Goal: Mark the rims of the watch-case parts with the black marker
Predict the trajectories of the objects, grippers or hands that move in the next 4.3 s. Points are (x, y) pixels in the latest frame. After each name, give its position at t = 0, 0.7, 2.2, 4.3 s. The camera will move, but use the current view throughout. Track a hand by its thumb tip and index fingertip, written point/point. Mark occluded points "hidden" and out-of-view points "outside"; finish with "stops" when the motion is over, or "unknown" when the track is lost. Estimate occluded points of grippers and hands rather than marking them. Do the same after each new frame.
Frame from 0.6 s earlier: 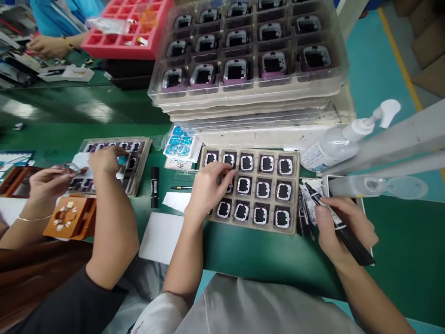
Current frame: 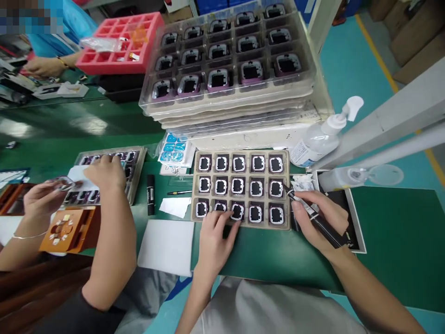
left hand: (235, 222)/(234, 214) (239, 224)/(237, 220) (230, 226)/(218, 217) unknown
right hand: (294, 203)/(295, 195) (295, 203)/(297, 194) (302, 208)/(304, 203) (298, 206)/(296, 201)

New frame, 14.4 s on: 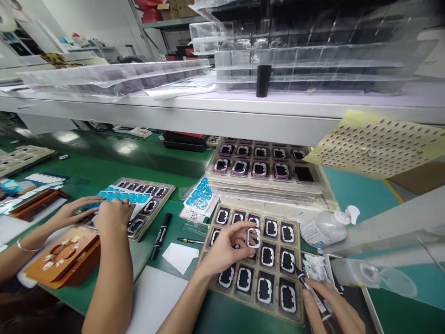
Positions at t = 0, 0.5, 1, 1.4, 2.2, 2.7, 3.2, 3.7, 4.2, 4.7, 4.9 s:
black marker: hidden hidden hidden (332, 326) (332, 320) (333, 324) (328, 318) (310, 307) (311, 314) (309, 308) (308, 308)
purple watch case with white rim: (253, 238) (247, 233) (254, 234) (305, 186) (299, 177) stops
left hand: (257, 254)/(255, 226) (252, 245)/(250, 223) (260, 248)/(257, 224) (309, 201)/(305, 174) (306, 181)/(300, 175) (304, 184)/(304, 178) (248, 226)/(256, 218) (237, 228)/(241, 224) (230, 226)/(232, 223) (228, 227)/(229, 224) (227, 231)/(227, 226)

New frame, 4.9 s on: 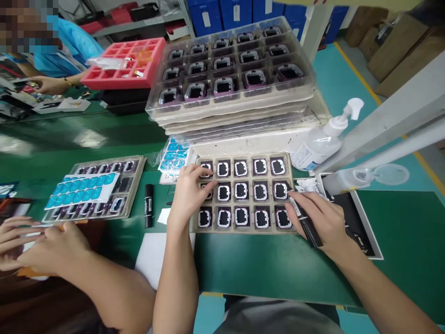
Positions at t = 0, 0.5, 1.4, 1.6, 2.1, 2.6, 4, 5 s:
black marker: (304, 220) (305, 219) (308, 226) (308, 225) (313, 230) (306, 234) (323, 232) (319, 236)
left hand: (214, 180)/(214, 175) (215, 183)/(212, 183) (218, 199)/(220, 184) (219, 198)/(219, 186) (240, 213)/(227, 211) (239, 223)/(237, 214) (284, 222)/(274, 220) (220, 223)/(220, 222)
right hand: (290, 204)/(290, 195) (289, 206)/(290, 198) (288, 207)/(290, 199) (288, 207)/(292, 199) (287, 209)/(292, 198) (287, 213)/(287, 208) (304, 211)/(301, 204) (294, 210)/(299, 204)

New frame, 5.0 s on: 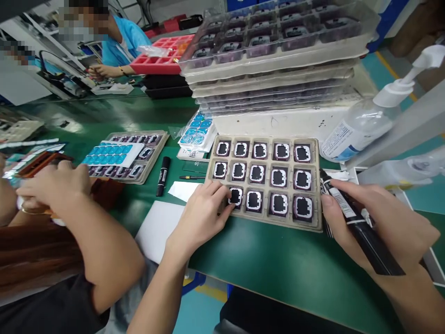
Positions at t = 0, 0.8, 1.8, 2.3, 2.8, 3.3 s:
left hand: (231, 201)/(231, 201) (233, 204)/(232, 208) (212, 201)/(214, 198) stops
right hand: (324, 195)/(336, 181) (324, 194)/(333, 182) (321, 196)/(328, 184) (326, 202)/(320, 177) (324, 203)/(319, 186) (328, 197)/(327, 182)

